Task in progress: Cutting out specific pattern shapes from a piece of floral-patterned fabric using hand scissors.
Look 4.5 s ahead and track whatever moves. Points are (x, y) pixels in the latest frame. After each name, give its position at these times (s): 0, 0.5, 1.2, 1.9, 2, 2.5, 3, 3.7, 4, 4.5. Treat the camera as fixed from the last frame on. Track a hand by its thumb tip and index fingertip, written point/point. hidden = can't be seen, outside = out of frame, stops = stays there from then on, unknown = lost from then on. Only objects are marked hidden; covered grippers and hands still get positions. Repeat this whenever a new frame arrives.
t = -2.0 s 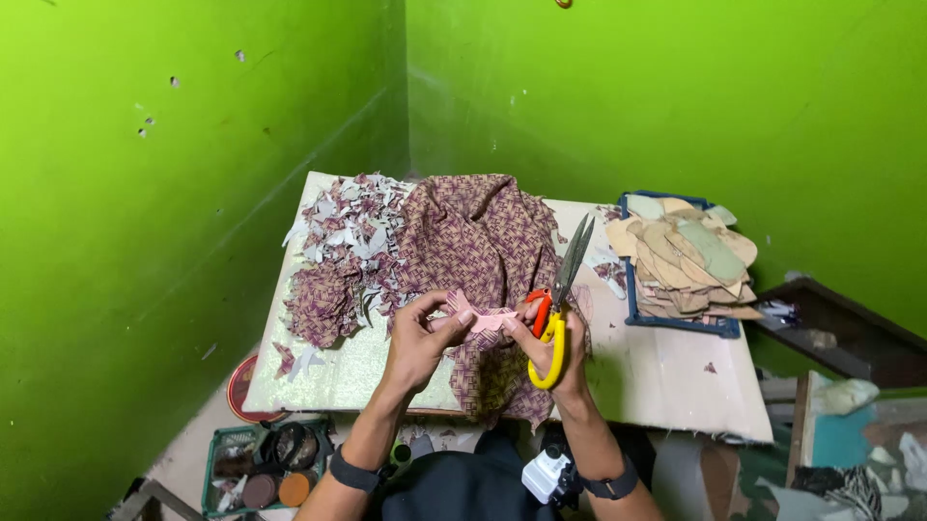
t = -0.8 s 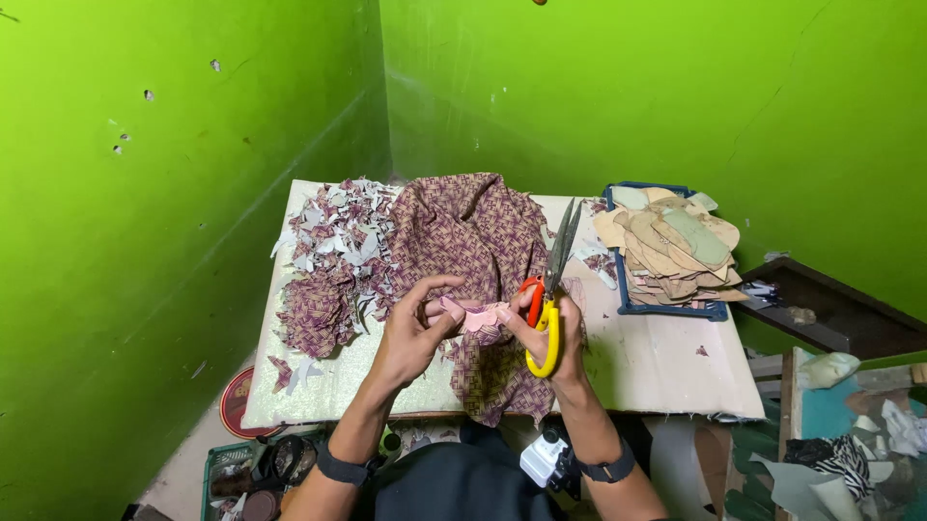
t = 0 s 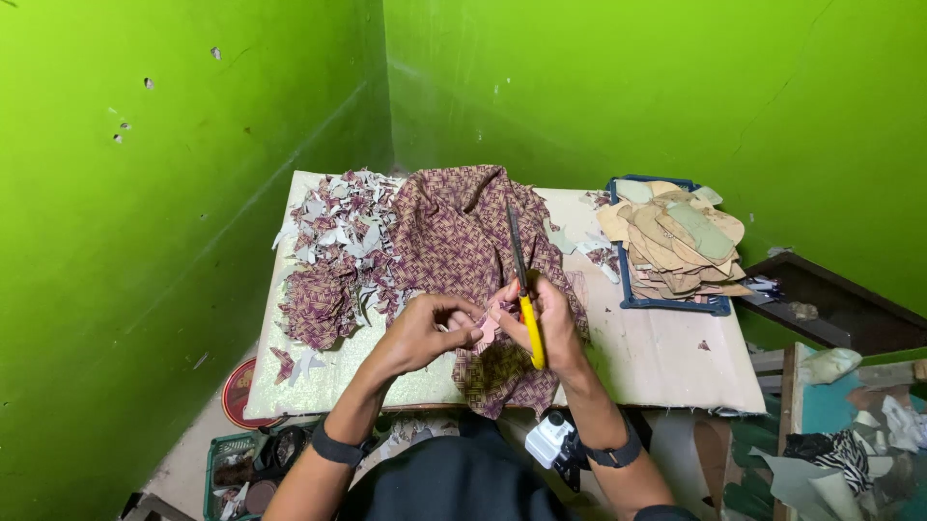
scissors with yellow and orange handles: (524, 294) (510, 294) (513, 292) (529, 304) (529, 319) (512, 345) stops
pink template with floral fabric piece: (485, 327) (480, 327) (476, 312) (456, 277) stops
left hand: (474, 332)/(481, 317) (478, 335)/(471, 334) (473, 315)/(475, 310) (467, 289)/(461, 278) (463, 280)/(454, 271) (465, 279)/(454, 269) (465, 284)/(452, 271) (470, 283)/(458, 272) stops
right hand: (496, 313)/(510, 298) (486, 312)/(500, 299) (485, 311)/(502, 296) (513, 316)/(525, 308) (515, 328)/(519, 318) (506, 360)/(493, 348) (500, 360)/(493, 348) (510, 371)/(506, 358) (512, 372)/(505, 358) (507, 363)/(505, 361)

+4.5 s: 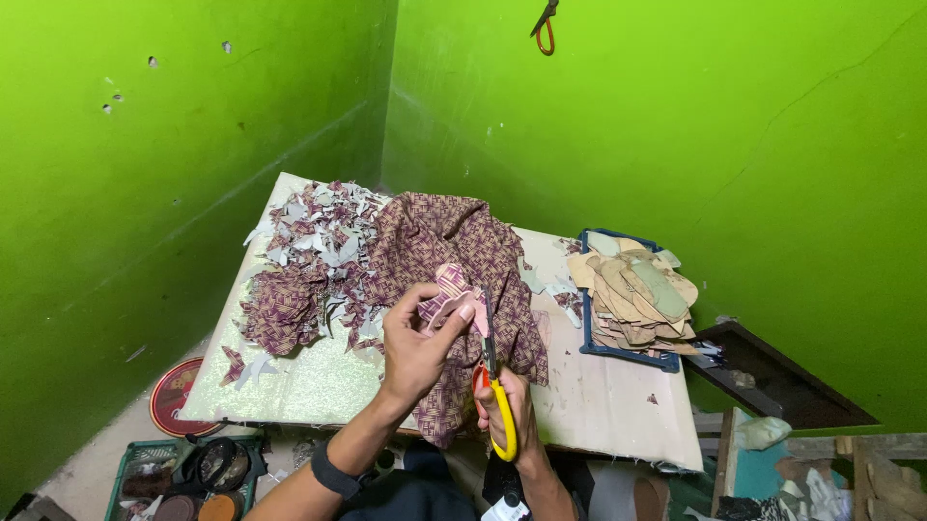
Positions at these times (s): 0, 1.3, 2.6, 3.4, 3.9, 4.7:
scissors with yellow and orange handles: (491, 373) (494, 387) (503, 371) (531, 376) (510, 402) (498, 393)
pink template with floral fabric piece: (455, 295) (456, 316) (465, 320) (477, 360) (477, 324) (469, 335)
left hand: (468, 311)/(459, 299) (462, 331)/(456, 314) (467, 335)/(467, 319) (481, 366)/(481, 354) (479, 321)/(481, 310) (475, 338)/(472, 334)
right hand: (483, 391)/(478, 392) (488, 411)/(485, 403) (493, 389)/(489, 380) (499, 372)/(506, 374) (506, 417)/(490, 401) (507, 411)/(483, 408)

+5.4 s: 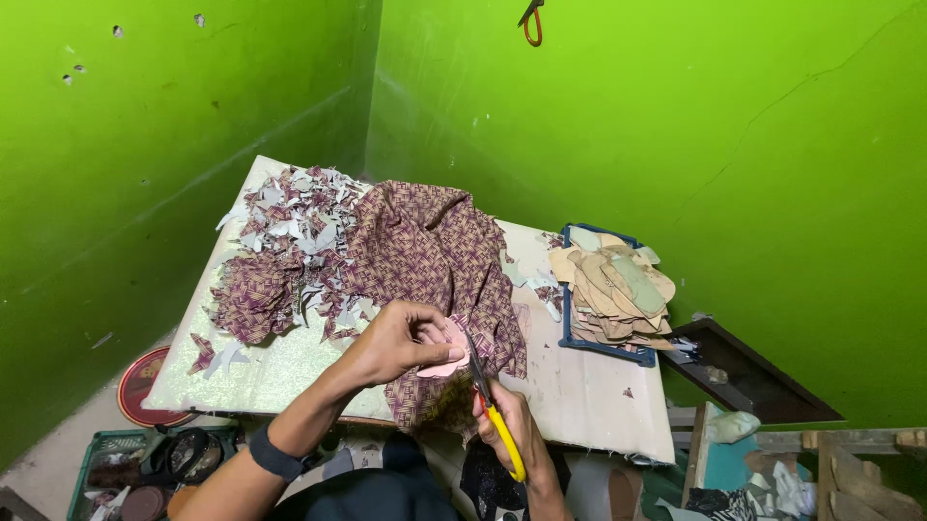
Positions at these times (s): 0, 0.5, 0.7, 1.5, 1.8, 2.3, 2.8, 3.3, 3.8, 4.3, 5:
scissors with yellow and orange handles: (487, 398) (487, 405) (485, 406) (507, 370) (517, 375) (511, 370) (484, 405) stops
pink template with floral fabric piece: (455, 347) (454, 354) (454, 356) (452, 337) (458, 373) (459, 372) (451, 353) (453, 359) stops
left hand: (454, 354)/(453, 349) (459, 361)/(453, 356) (460, 362)/(453, 358) (460, 343)/(460, 332) (459, 382)/(456, 376) (462, 369)/(458, 367) (449, 343)/(448, 339) (454, 353)/(450, 349) (452, 357)/(445, 353) stops
right hand: (478, 423)/(480, 408) (488, 433)/(471, 407) (486, 432)/(475, 420) (504, 378)/(497, 387) (476, 388)/(489, 372) (475, 373)/(488, 369) (483, 426)/(468, 410) (480, 426)/(462, 413) (483, 429)/(466, 419) (484, 429)/(467, 411) (489, 428)/(470, 420)

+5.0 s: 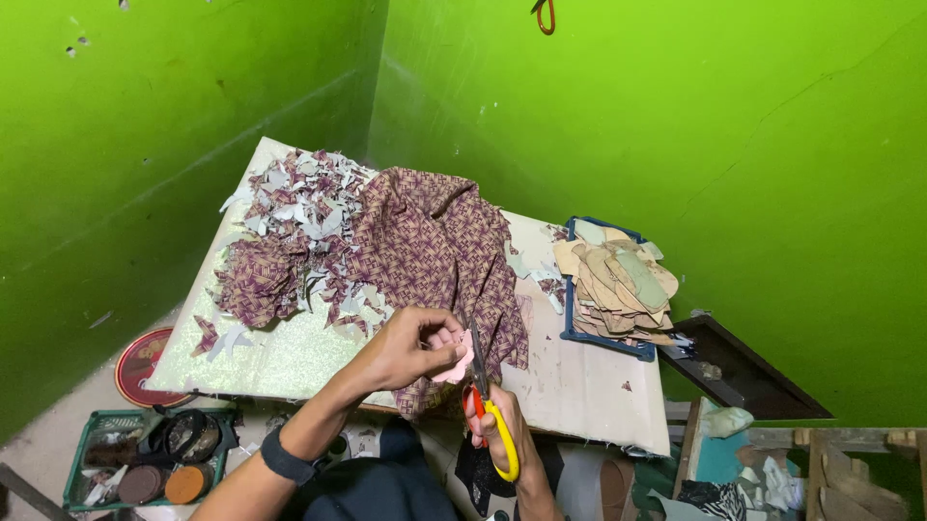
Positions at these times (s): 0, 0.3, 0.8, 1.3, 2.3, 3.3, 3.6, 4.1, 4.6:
scissors with yellow and orange handles: (484, 394) (487, 387) (527, 368) (536, 371) (550, 378) (675, 350) (704, 344) (697, 357) (697, 329)
pink template with floral fabric piece: (455, 356) (458, 352) (479, 372) (480, 349) (496, 377) (627, 331) (662, 323) (745, 269) (763, 262)
left hand: (460, 351)/(456, 349) (462, 350)/(455, 349) (475, 377)/(471, 369) (475, 353)/(460, 304) (502, 374)/(506, 360) (624, 348)/(643, 325) (661, 328)/(682, 316) (731, 286)/(755, 264) (747, 279)/(770, 258)
right hand: (493, 420)/(472, 413) (473, 398)/(475, 404) (489, 371)/(506, 366) (500, 372)/(516, 366) (511, 375)/(527, 369) (640, 335)/(661, 334) (669, 327)/(691, 328) (688, 349)/(683, 342) (716, 340)/(660, 321)

